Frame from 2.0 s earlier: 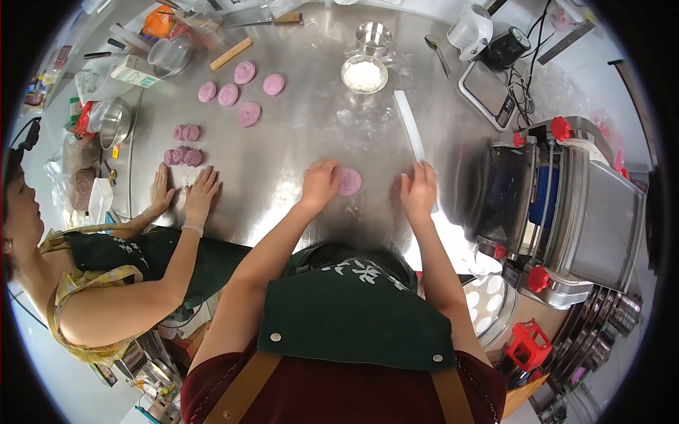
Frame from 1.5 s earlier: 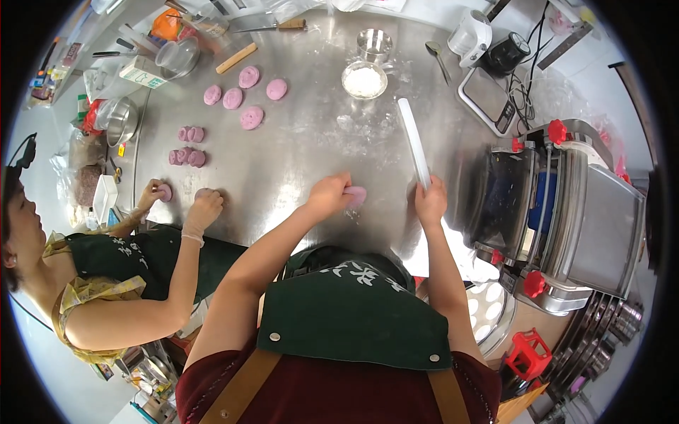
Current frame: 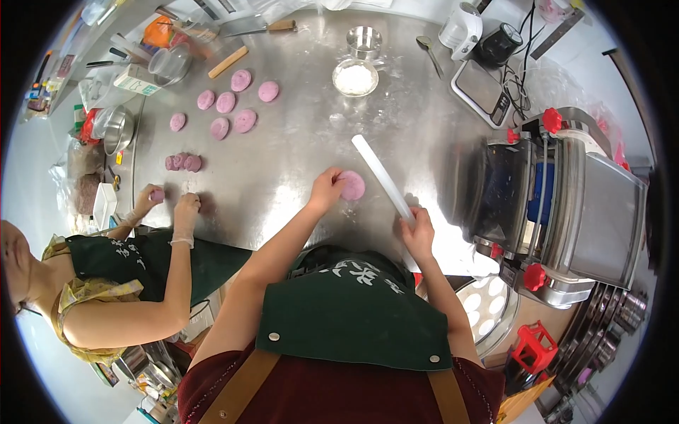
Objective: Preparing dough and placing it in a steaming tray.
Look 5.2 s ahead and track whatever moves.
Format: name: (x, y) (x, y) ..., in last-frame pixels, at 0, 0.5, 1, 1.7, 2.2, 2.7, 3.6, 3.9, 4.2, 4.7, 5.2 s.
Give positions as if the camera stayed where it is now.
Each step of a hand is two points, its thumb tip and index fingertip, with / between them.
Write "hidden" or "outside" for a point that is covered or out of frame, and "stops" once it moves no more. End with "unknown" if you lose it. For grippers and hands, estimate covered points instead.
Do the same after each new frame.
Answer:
white rolling pin: (395, 195) (389, 197) (391, 190) (389, 192) (390, 195) (390, 195) (389, 193) (387, 193) (379, 186) (369, 181) (369, 176)
left hand: (344, 182)/(343, 175) (346, 189)/(344, 174) (352, 189)/(350, 173) (350, 190)/(344, 177) (357, 189)/(349, 178) (352, 183)/(345, 176) (340, 184)/(336, 171) (333, 172)/(332, 152) (341, 182)/(342, 163) (338, 180)/(333, 166) (339, 166)/(326, 144)
right hand: (404, 221)/(412, 213) (397, 219)/(407, 211) (400, 215)/(409, 207) (399, 214)/(408, 207) (398, 215)/(407, 209) (397, 216)/(406, 209) (398, 215)/(406, 208) (402, 215)/(409, 205) (406, 203)/(409, 191) (392, 181)/(399, 160) (391, 166)/(404, 144)

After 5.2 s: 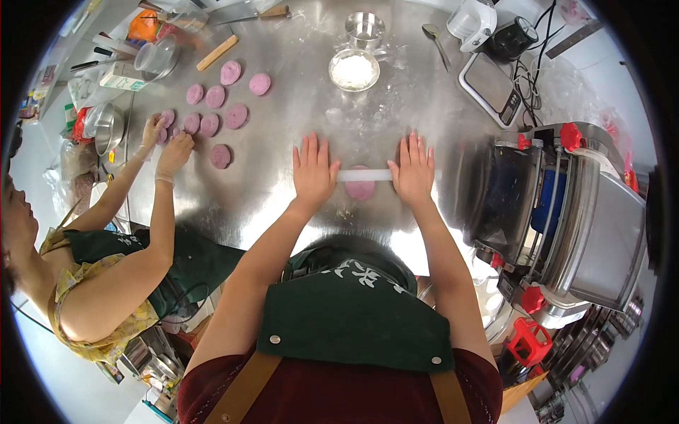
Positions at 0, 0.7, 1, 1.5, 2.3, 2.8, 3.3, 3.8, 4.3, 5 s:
pink dough disc: (360, 182) (359, 184) (360, 185) (359, 183) (363, 197) (363, 196) (362, 195) (362, 196) (362, 195) (356, 196)
white rolling pin: (368, 175) (367, 188) (366, 194) (367, 236) (376, 226) (374, 196) (373, 204) (374, 201) (388, 248) (429, 215)
left hand: (336, 164)/(322, 141) (342, 180)/(330, 153) (340, 197)/(332, 170) (356, 172)/(354, 161) (344, 202)/(346, 192) (343, 188)/(338, 166) (342, 209)/(336, 181) (347, 184)/(344, 161) (358, 182)/(359, 174) (347, 196)/(350, 185)
right hand: (391, 164)/(406, 141) (391, 177)/(404, 156) (390, 196)/(403, 173) (390, 234)/(389, 222) (403, 233)/(405, 221) (386, 202)/(401, 180) (385, 213)/(401, 189) (389, 210)/(397, 194) (411, 257)/(413, 245) (427, 239)/(437, 232)

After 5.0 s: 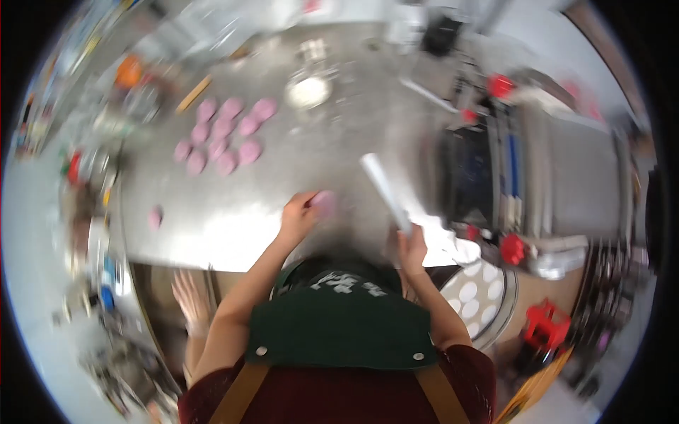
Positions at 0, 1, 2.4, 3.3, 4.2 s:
pink dough disc: (323, 205) (338, 202) (329, 187) (332, 187) (321, 174)
white rolling pin: (397, 210) (374, 232) (372, 211) (387, 202) (383, 209)
left hand: (315, 207)/(316, 196) (328, 200)/(329, 191) (341, 208)/(338, 181) (326, 175)/(326, 168) (317, 175)/(313, 172)
right hand: (400, 233)/(408, 224) (377, 255)/(389, 250) (386, 232)/(393, 218) (393, 225)/(398, 216) (388, 233)/(394, 223)

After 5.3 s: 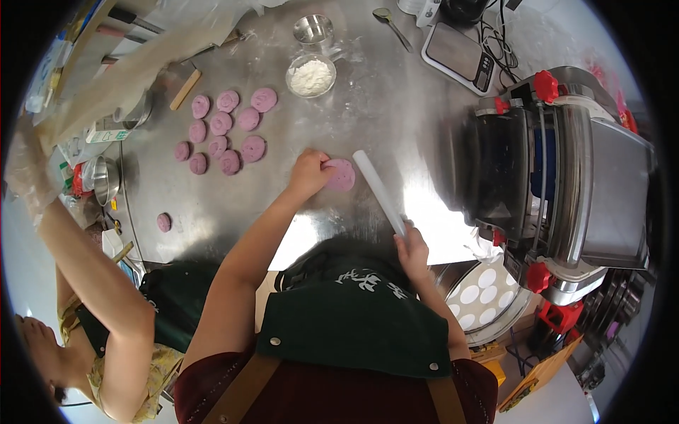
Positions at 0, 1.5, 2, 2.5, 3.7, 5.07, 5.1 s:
pink dough disc: (338, 175) hidden hidden (344, 188) (356, 196) stops
white rolling pin: (392, 212) (389, 214) (390, 212) (394, 212) (393, 223) (408, 216) (408, 217)
left hand: (331, 168)/(325, 156) (357, 196)/(357, 179) (355, 196)/(358, 180) (338, 184)/(333, 177) (353, 198)/(360, 183) (358, 185)/(358, 178) (358, 189)/(358, 182)
right hand: (397, 236)/(405, 224) (402, 239)/(411, 219) (403, 237)/(411, 216) (401, 237)/(408, 222) (403, 247)/(411, 230) (410, 242)/(418, 226) (409, 243)/(417, 226)

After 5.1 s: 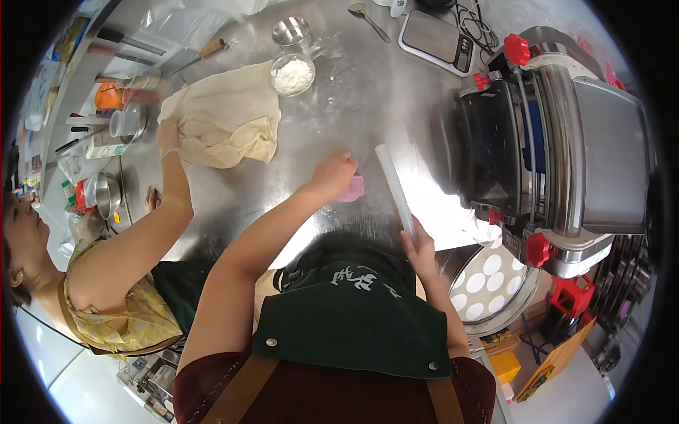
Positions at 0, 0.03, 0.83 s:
left hand: (349, 177)/(349, 171) (350, 181)/(349, 175) (352, 204)/(354, 201)

